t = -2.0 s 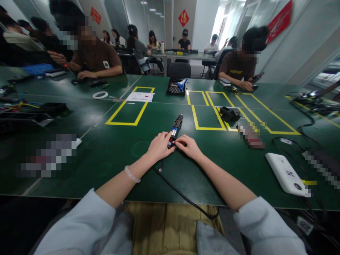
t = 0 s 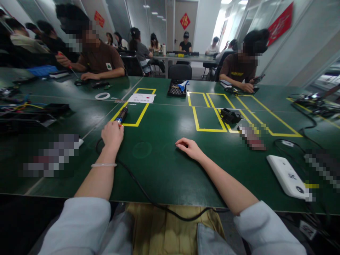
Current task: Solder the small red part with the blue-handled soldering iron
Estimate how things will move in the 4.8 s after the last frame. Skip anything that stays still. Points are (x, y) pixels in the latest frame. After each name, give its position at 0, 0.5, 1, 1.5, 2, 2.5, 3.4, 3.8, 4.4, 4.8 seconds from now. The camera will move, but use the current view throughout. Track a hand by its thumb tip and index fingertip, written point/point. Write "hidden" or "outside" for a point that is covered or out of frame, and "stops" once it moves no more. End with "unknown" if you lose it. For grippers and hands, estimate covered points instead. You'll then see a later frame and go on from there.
black and blue corded soldering iron: (121, 118) (118, 122) (118, 122) (118, 122) (118, 122) (118, 122) (139, 121) (171, 130) (178, 131) (177, 131)
left hand: (124, 126)/(122, 126) (174, 142)/(175, 140) (177, 146)/(178, 142) (176, 145)/(177, 141) (177, 146)/(177, 144) (139, 126)/(134, 120) (145, 135)/(140, 129) (170, 145)/(169, 133) (175, 148)/(175, 136) (177, 145)/(175, 134)

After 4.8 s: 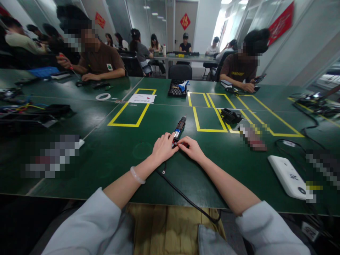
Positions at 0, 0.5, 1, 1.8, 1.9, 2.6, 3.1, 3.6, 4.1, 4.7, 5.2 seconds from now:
black and blue corded soldering iron: (178, 132) (177, 131) (156, 126) (116, 122) stops
small red part: (176, 144) (176, 142) hidden hidden hidden (142, 126) (176, 144) stops
left hand: (178, 146)/(176, 134) (176, 145)/(175, 132) (158, 137)/(154, 126) (121, 132)/(113, 125) (120, 132)/(112, 126) (142, 128)/(142, 127) (177, 146)/(179, 141) (176, 146)/(176, 143) (176, 147)/(177, 145) (155, 131)/(155, 127) (122, 132)/(112, 127)

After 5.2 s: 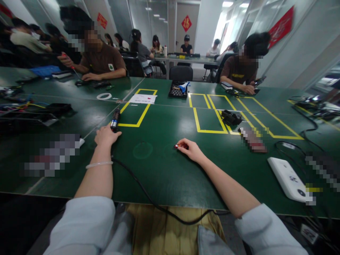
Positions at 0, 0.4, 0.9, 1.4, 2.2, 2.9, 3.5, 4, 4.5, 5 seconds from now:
black and blue corded soldering iron: (115, 123) (118, 123) (147, 125) (175, 133) (177, 132) (140, 123) (121, 120) stops
small red part: (176, 146) (176, 147) (176, 147) (177, 146) (176, 144) hidden hidden (164, 134) (176, 145) (177, 145)
left hand: (122, 132)/(113, 126) (127, 134)/(117, 128) (150, 138)/(145, 130) (173, 149)/(173, 136) (177, 147)/(175, 134) (143, 133)/(137, 125) (124, 131)/(118, 127) (163, 137)/(164, 135) (177, 148)/(178, 142) (178, 149)/(178, 144)

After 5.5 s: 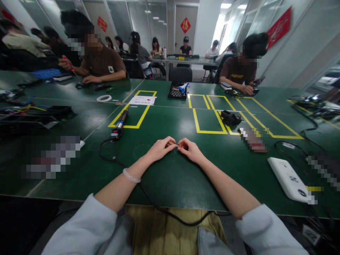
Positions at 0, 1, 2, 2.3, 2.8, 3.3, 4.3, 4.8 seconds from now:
black and blue corded soldering iron: (120, 124) (121, 123) (162, 130) (175, 134) (175, 134) (175, 134) (131, 123) (120, 122)
small red part: (177, 146) (176, 147) (177, 145) (177, 146) (175, 147) (173, 145) (137, 136) (122, 132)
left hand: (175, 145)/(176, 144) (128, 133)/(120, 130) (163, 144)/(161, 133) (173, 151)/(174, 137) (174, 150)/(174, 137) (175, 147)/(172, 135) (135, 132)/(128, 126) (125, 133)/(120, 129)

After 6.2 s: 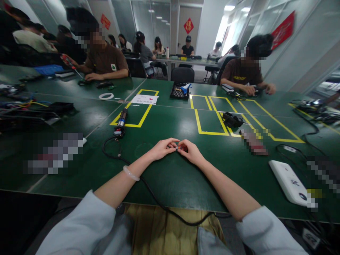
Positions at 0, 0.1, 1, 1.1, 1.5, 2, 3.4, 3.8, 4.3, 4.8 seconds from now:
black and blue corded soldering iron: (121, 123) (121, 123) (121, 123) (121, 123) (121, 122) (134, 122) (179, 133) (166, 129) (121, 121) (118, 117)
small red part: (176, 147) (177, 147) (177, 146) (177, 146) (177, 147) (178, 147) (175, 145) (159, 139) (140, 132) (123, 125)
left hand: (176, 149)/(179, 142) (176, 149)/(179, 142) (171, 141)/(172, 138) (159, 134)/(160, 129) (128, 132)/(119, 127) (140, 135)/(135, 129) (178, 147)/(176, 136) (165, 141)/(163, 130) (125, 132)/(119, 125) (128, 127)/(127, 126)

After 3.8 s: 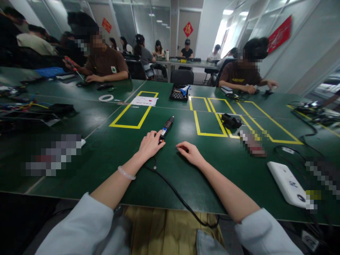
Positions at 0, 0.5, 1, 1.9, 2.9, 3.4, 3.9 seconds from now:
black and blue corded soldering iron: (165, 130) (120, 122) (117, 119) (115, 124) stops
small red part: (158, 140) (139, 133) (122, 127) (175, 149) stops
left hand: (164, 142)/(162, 131) (124, 134)/(118, 127) (127, 129)/(126, 128) (174, 152)/(177, 143) (174, 153)/(174, 149) (170, 145)/(170, 143) (123, 133)/(114, 126)

